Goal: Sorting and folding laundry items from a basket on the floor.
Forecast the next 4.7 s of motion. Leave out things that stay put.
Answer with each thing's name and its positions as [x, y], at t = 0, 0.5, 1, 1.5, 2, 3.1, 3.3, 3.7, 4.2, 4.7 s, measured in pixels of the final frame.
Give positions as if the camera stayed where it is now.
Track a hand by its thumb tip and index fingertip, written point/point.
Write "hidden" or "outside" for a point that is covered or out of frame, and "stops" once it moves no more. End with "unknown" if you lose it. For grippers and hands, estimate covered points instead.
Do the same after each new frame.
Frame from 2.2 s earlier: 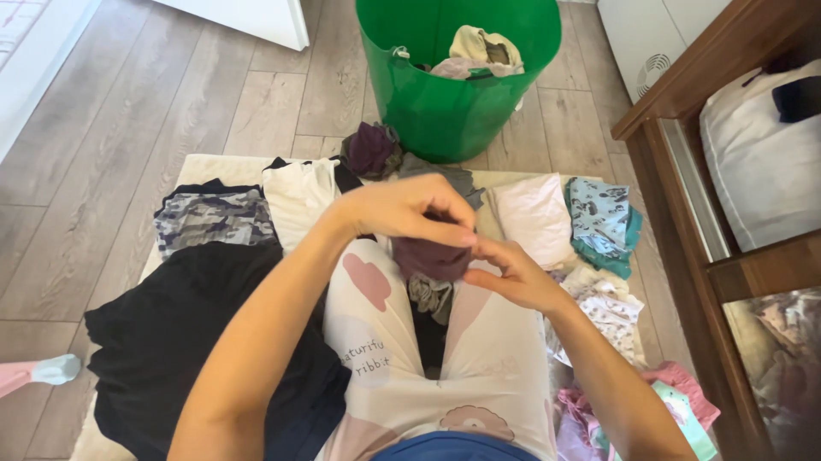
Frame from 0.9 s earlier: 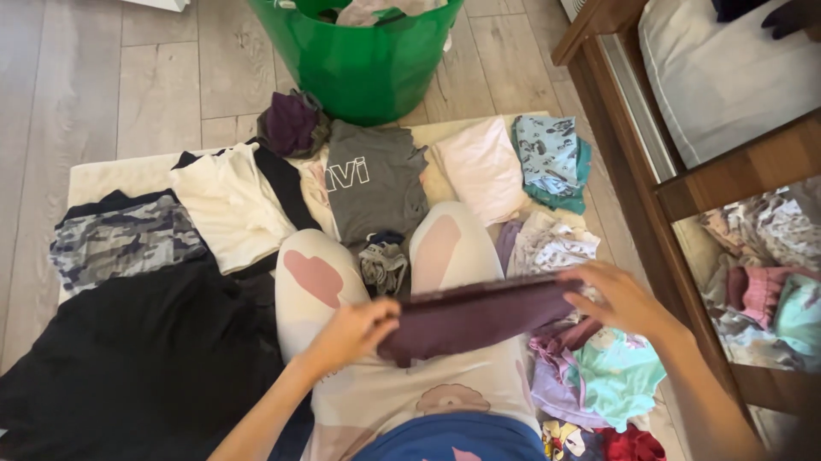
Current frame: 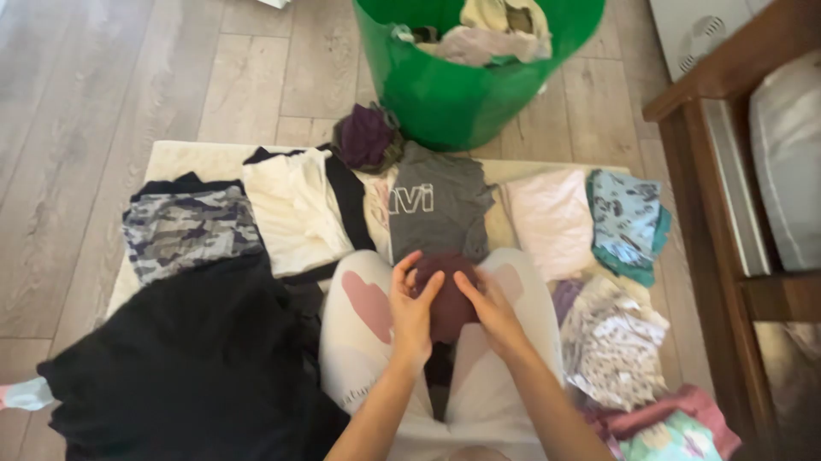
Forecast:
maroon lace underwear: [446, 292] [371, 132] [373, 146] stops
gray kids' boxers with black waistband: [440, 311] [440, 311] [442, 308] [497, 300] [498, 304] [496, 282] [517, 303] [510, 259] [514, 332] [580, 420]
left hand: [442, 277]/[424, 253] [400, 242]/[393, 226] [430, 296]/[431, 283] [459, 309]/[442, 283] [415, 293]/[410, 254] [395, 300]/[406, 263] [451, 316]/[459, 300] [418, 266]/[403, 237] [444, 382]/[483, 363] [492, 390]/[485, 378]
right hand: [466, 271]/[458, 261] [372, 167]/[365, 139] [453, 306]/[448, 293] [558, 287]/[568, 277] [610, 315]/[605, 289] [602, 274]/[580, 245] [582, 264]/[570, 236] [639, 250]/[623, 214] [618, 398]/[587, 369] outside

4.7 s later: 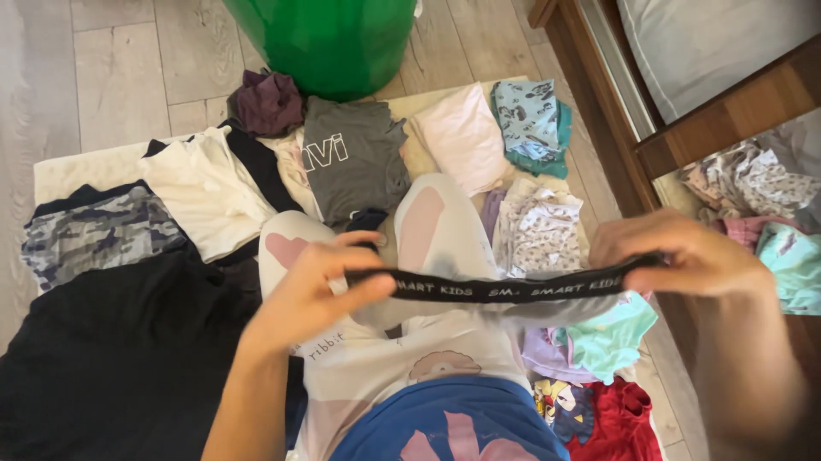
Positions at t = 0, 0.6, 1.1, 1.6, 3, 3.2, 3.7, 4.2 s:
gray kids' boxers with black waistband: [500, 295] [446, 217] [572, 59] [534, 121] stops
navy dotted underwear: [367, 222] [367, 222] [363, 223] [366, 204] [464, 263] [458, 251] [437, 251] [410, 241]
left hand: [390, 271]/[385, 264] [491, 260]/[491, 212] [342, 235]/[345, 215] [351, 188]/[357, 182] [428, 261]/[424, 246] [464, 300]/[464, 274] [426, 235]/[417, 247] [405, 239]/[414, 198]
right hand: [623, 281]/[612, 275] [500, 200]/[485, 215] [566, 96]/[561, 79] [443, 188]/[436, 165] [493, 240]/[508, 228] [501, 227]/[500, 224] [443, 296]/[442, 281] [424, 272]/[412, 242]

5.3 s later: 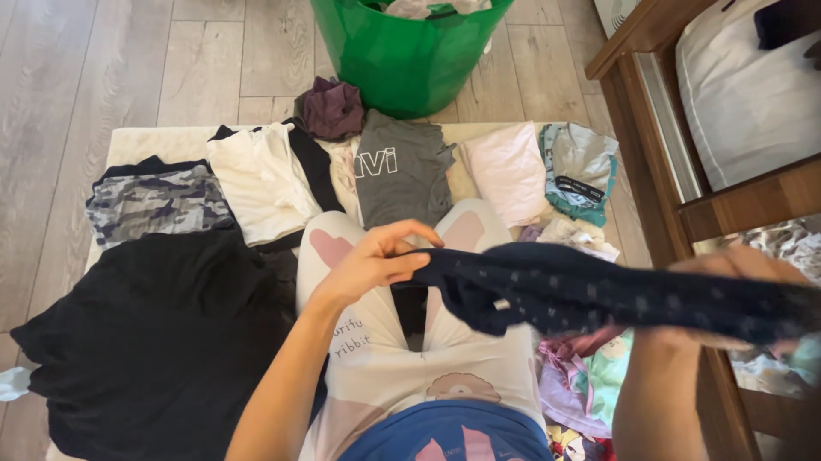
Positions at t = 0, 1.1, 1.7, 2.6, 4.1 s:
navy dotted underwear: [577, 292] [446, 275] [472, 301] [489, 287] [344, 92]
left hand: [419, 255]/[428, 250] [331, 294]/[329, 290] [340, 340]/[325, 333] [396, 354]/[412, 337] [323, 138]/[296, 120]
right hand: [634, 304]/[616, 288] [564, 291]/[573, 269] [634, 321]/[620, 300] [590, 332]/[571, 316] [363, 97]/[356, 102]

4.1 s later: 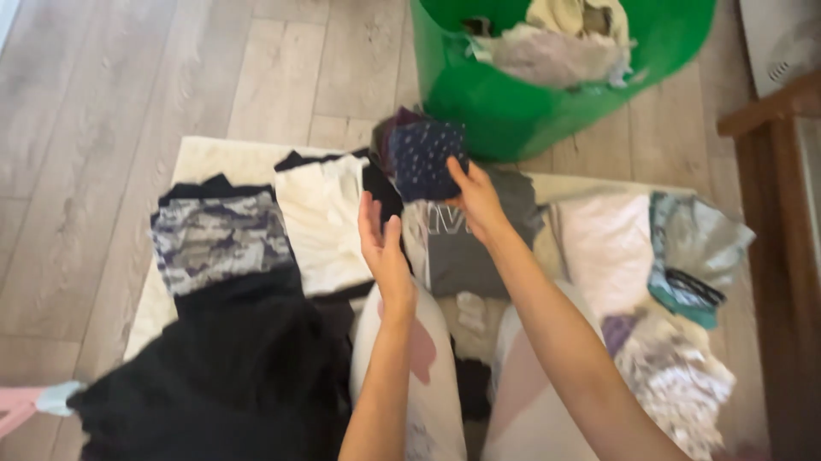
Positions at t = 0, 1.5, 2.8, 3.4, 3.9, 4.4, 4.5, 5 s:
navy dotted underwear: [428, 160] [401, 142] stops
black underwear: [472, 387] [542, 417] outside outside [595, 440] [552, 407] [538, 406] [536, 349]
left hand: [397, 219]/[368, 192] [503, 397]/[501, 378] outside/[499, 458] [548, 411]/[540, 398] outside [531, 390]/[489, 360] [525, 391]/[490, 360] [534, 378]/[529, 342]
right hand: [448, 162]/[437, 164] [602, 410]/[601, 387] [815, 460]/outside outside outside [572, 409]/[598, 412] [566, 408]/[579, 405] [547, 355]/[544, 332]

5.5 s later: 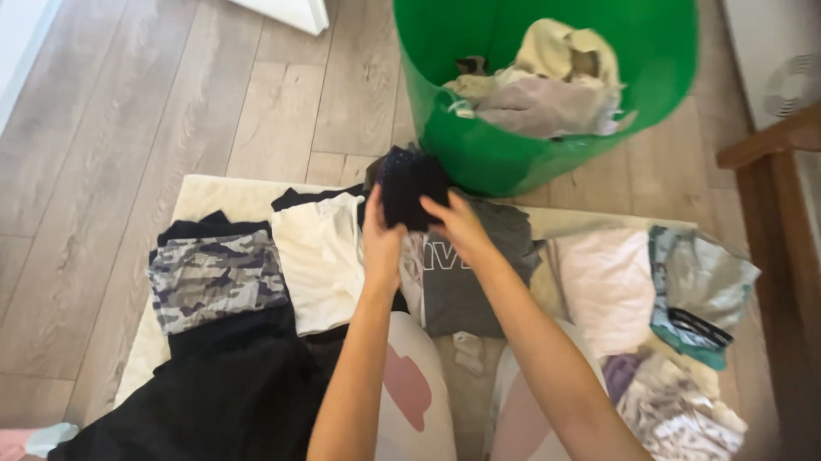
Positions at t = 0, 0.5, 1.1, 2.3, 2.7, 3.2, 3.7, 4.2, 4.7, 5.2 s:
black underwear: [414, 192] [397, 157] [400, 168] stops
green plastic laundry basket: [541, 87] [541, 87] [543, 98] [559, 98] [541, 96] [535, 81] [526, 62] outside stops
black strappy top: hidden hidden hidden [495, 148] [490, 145] [508, 142] outside [695, 324] outside [467, 382]
left hand: [406, 226]/[383, 183] [411, 150]/[395, 129] [470, 102]/[418, 72] [447, 184]/[430, 123] [459, 200]/[439, 139] [457, 180]/[430, 118] [440, 101]/[415, 89] [578, 345]/[588, 216] outside [465, 369]/[473, 348]
right hand: [425, 201]/[423, 189] [503, 157]/[501, 144] [525, 258]/[528, 216] [500, 170]/[538, 130] [475, 192]/[502, 172] [547, 129]/[556, 121] outside outside outside [500, 399]/[507, 380]

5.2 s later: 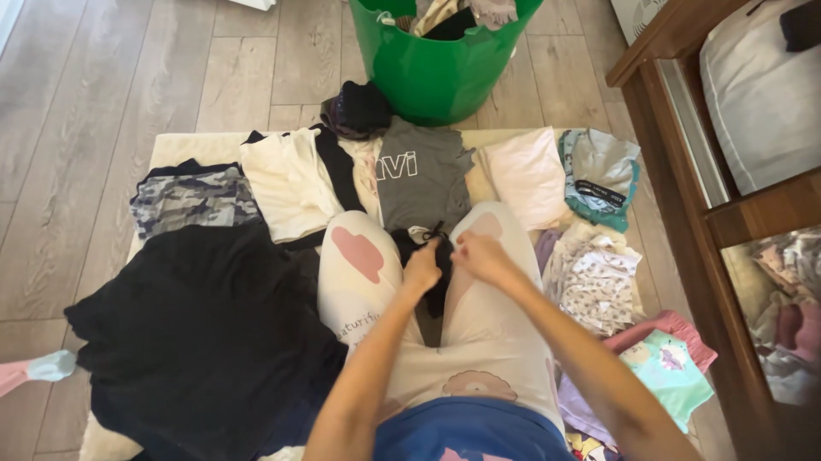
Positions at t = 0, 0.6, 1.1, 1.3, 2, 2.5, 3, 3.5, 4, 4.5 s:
black strappy top: [430, 262] [459, 191] [500, 160] [552, 114] [497, 255] [475, 126] [475, 135] [468, 118] [426, 178] [427, 163]
left hand: [429, 261]/[433, 244] [410, 166]/[414, 155] [454, 103]/[451, 93] [545, 116]/[548, 94] [453, 172]/[446, 172] [436, 76]/[436, 93] [399, 66]/[401, 20] [354, 74]/[361, 41] [338, 90]/[365, 98] [264, 90]/[297, 64]
right hand: [453, 258]/[458, 246] [514, 143]/[503, 137] [586, 72]/[589, 48] [536, 147]/[530, 144] [465, 207]/[460, 209] [544, 91]/[566, 55] [604, 37]/[579, 30] [618, 31]/[588, 24] [494, 155]/[492, 149] [603, 93]/[593, 93]

